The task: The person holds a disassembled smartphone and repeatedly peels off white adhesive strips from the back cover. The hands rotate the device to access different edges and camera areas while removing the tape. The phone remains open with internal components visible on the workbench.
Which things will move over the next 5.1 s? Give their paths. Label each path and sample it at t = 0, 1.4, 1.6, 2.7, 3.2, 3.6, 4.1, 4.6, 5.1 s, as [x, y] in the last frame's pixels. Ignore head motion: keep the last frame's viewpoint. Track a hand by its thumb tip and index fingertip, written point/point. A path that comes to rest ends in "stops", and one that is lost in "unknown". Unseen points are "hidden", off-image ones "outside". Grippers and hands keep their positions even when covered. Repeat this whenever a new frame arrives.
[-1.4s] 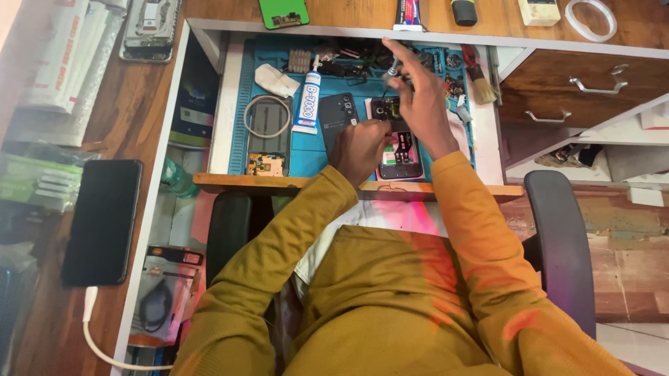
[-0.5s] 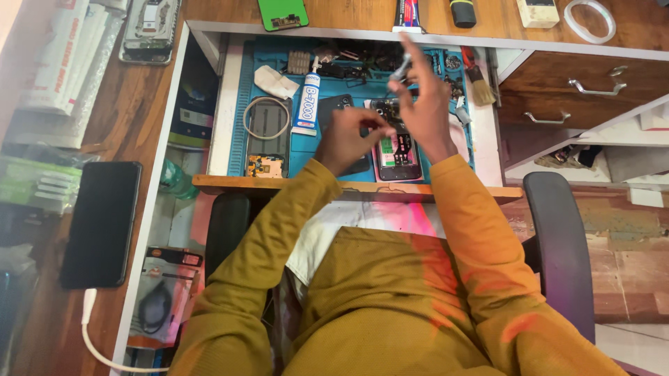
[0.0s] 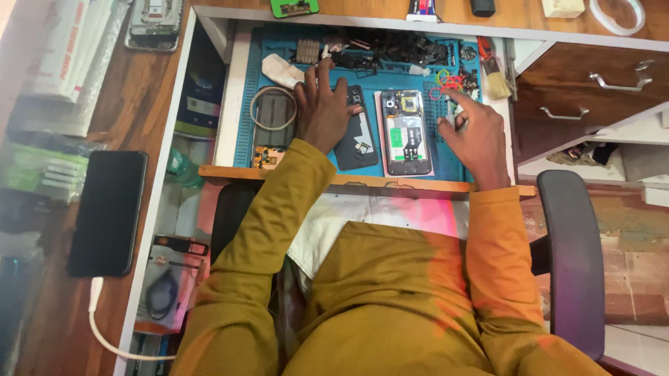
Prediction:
black phone back cover: [352, 129] [377, 109] [375, 95] [332, 89] [331, 88] [338, 96] [365, 99] [420, 90] [423, 104]
small gray screwdriver: [452, 111] [442, 120] stops
left hand: [363, 110]/[344, 86] [355, 75]/[367, 46] [357, 75]/[370, 66] [317, 64]/[321, 61] [315, 63]/[316, 60] [314, 65]/[328, 67] [334, 71]/[350, 61] [385, 112]/[384, 112] [392, 122]/[388, 122]
right hand: [441, 122]/[446, 91] [409, 146]/[398, 136] [401, 130]/[386, 129] [399, 207]/[401, 214] [384, 212]/[389, 210] [372, 167]/[374, 165] [396, 140]/[377, 136] [415, 136]/[404, 127] [408, 136]/[407, 123]

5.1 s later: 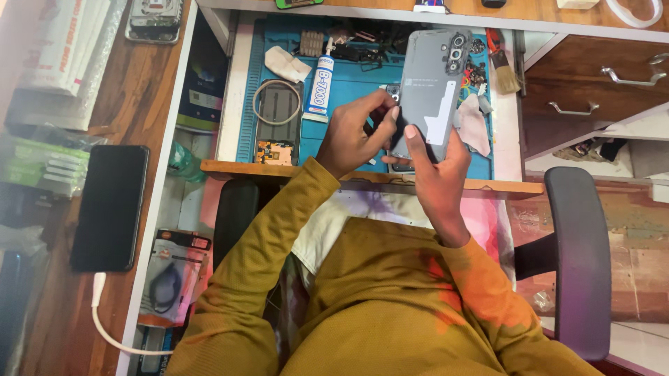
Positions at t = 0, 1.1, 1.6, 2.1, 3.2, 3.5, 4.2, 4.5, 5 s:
black phone back cover: [430, 94] [424, 106] [381, 124] [370, 115] [388, 141] [383, 137] [378, 132] [381, 144] [381, 146]
left hand: [396, 113]/[392, 113] [338, 72]/[371, 82] [326, 79]/[366, 41] [337, 97]/[364, 53] [359, 89]/[410, 73] [354, 90]/[392, 64] [364, 106]/[391, 96] [359, 108]/[396, 93] [357, 102]/[390, 89]
right hand: [413, 128]/[412, 114] [417, 140]/[410, 126] [388, 147]/[416, 122] [370, 151]/[378, 143] [397, 129]/[401, 128] [374, 145]/[382, 128] [377, 152]/[377, 152] [393, 136]/[384, 140] [385, 146]/[389, 134]

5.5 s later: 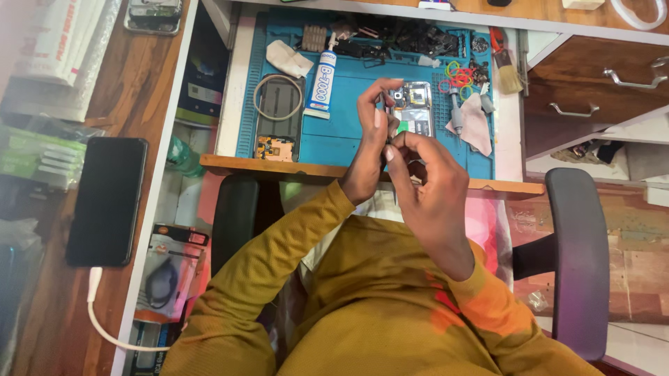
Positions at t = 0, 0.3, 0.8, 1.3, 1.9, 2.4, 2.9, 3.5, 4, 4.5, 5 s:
black phone back cover: [385, 136] [389, 141] [395, 154] [395, 146] [386, 142] [383, 147] [385, 151] [402, 187] [426, 123] [415, 127] [404, 120]
left hand: [375, 113]/[392, 85] [378, 121]/[398, 95] [370, 105]/[409, 100] [370, 104]/[406, 94] [380, 132]/[395, 100] [373, 131]/[391, 101] [347, 96]/[390, 91] [398, 119]/[444, 111] [336, 100]/[423, 120] [417, 139]/[412, 154] [406, 128]/[405, 145]
right hand: [389, 149]/[396, 142] [389, 155]/[394, 159] [409, 138]/[401, 135] [386, 155]/[395, 147] [388, 166]/[394, 158] [393, 166]/[392, 170] [446, 140]/[441, 150] [485, 143]/[488, 119] [467, 121]/[467, 114] [450, 134]/[451, 122] [460, 134]/[449, 124]

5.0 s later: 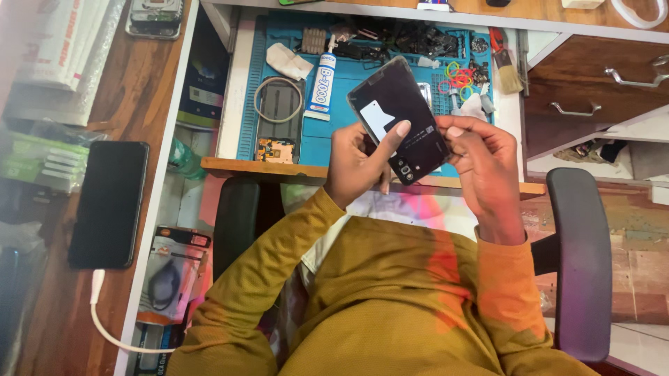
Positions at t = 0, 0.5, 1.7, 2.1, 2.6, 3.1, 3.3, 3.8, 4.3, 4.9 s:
black phone back cover: [399, 120] [404, 127] [377, 129] [357, 120] [344, 116] [337, 110] [335, 109] [304, 100] [340, 118] [349, 129]
left hand: [401, 128]/[400, 145] [406, 138]/[403, 153] [404, 133]/[401, 132] [385, 119]/[380, 117] [364, 105]/[358, 104] [357, 100]/[348, 98] [356, 100]/[348, 98] [320, 86]/[313, 82] [364, 112]/[357, 110] [375, 125]/[369, 123]
right hand: [455, 133]/[444, 124] [440, 130]/[439, 121] [419, 132]/[424, 119] [403, 135]/[409, 125] [420, 147]/[422, 142] [472, 142]/[466, 144] [463, 131]/[457, 128] [502, 136]/[499, 141] [407, 133]/[406, 130] [408, 141]/[401, 137]

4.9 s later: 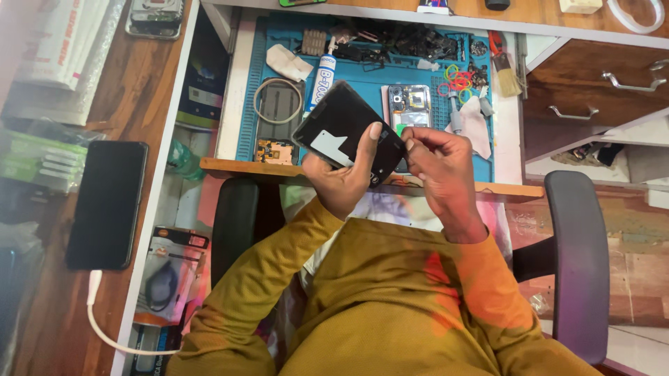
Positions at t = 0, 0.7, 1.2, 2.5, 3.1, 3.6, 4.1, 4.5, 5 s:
black phone back cover: [350, 132] [343, 130] [329, 138] [350, 119] [351, 113] [340, 105] [349, 110] [362, 108] [344, 104]
left hand: [376, 128]/[370, 126] [400, 136]/[399, 125] [388, 137]/[390, 124] [382, 134]/[403, 118] [380, 134]/[390, 122] [373, 122]/[386, 110] [379, 129]/[384, 129] [387, 133]/[393, 118] [378, 124]/[385, 112]
right hand: [408, 144]/[401, 140] [404, 140]/[408, 135] [411, 139]/[404, 135] [418, 142]/[414, 135] [402, 145]/[410, 137] [411, 141]/[417, 132] [399, 145]/[404, 130] [401, 146]/[406, 138] [398, 140]/[403, 122]

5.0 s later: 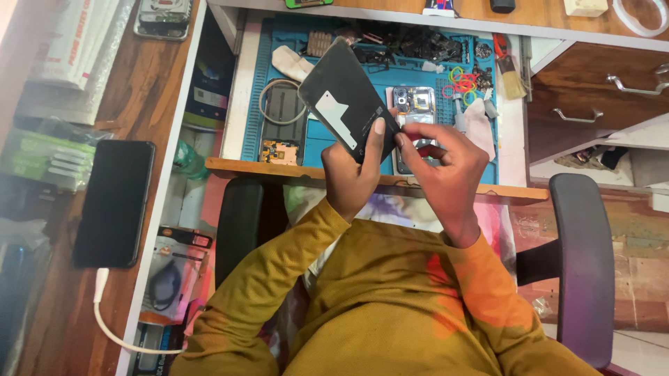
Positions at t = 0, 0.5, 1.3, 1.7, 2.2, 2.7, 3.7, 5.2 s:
black phone back cover: [348, 102] [353, 102] [349, 102] [360, 102] [355, 104] [361, 105] stops
left hand: [382, 122]/[390, 111] [383, 127]/[386, 123] [380, 130]/[384, 125] [386, 131]/[389, 127] [383, 128]/[387, 132] [385, 130]/[386, 140] [389, 132]/[388, 139] [384, 126]/[392, 125]
right hand: [402, 138]/[407, 121] [404, 142]/[407, 136] [395, 143]/[400, 135] [404, 146]/[402, 142] [402, 143]/[407, 130] [407, 141]/[405, 138] [411, 144]/[405, 137] [431, 129]/[426, 132]

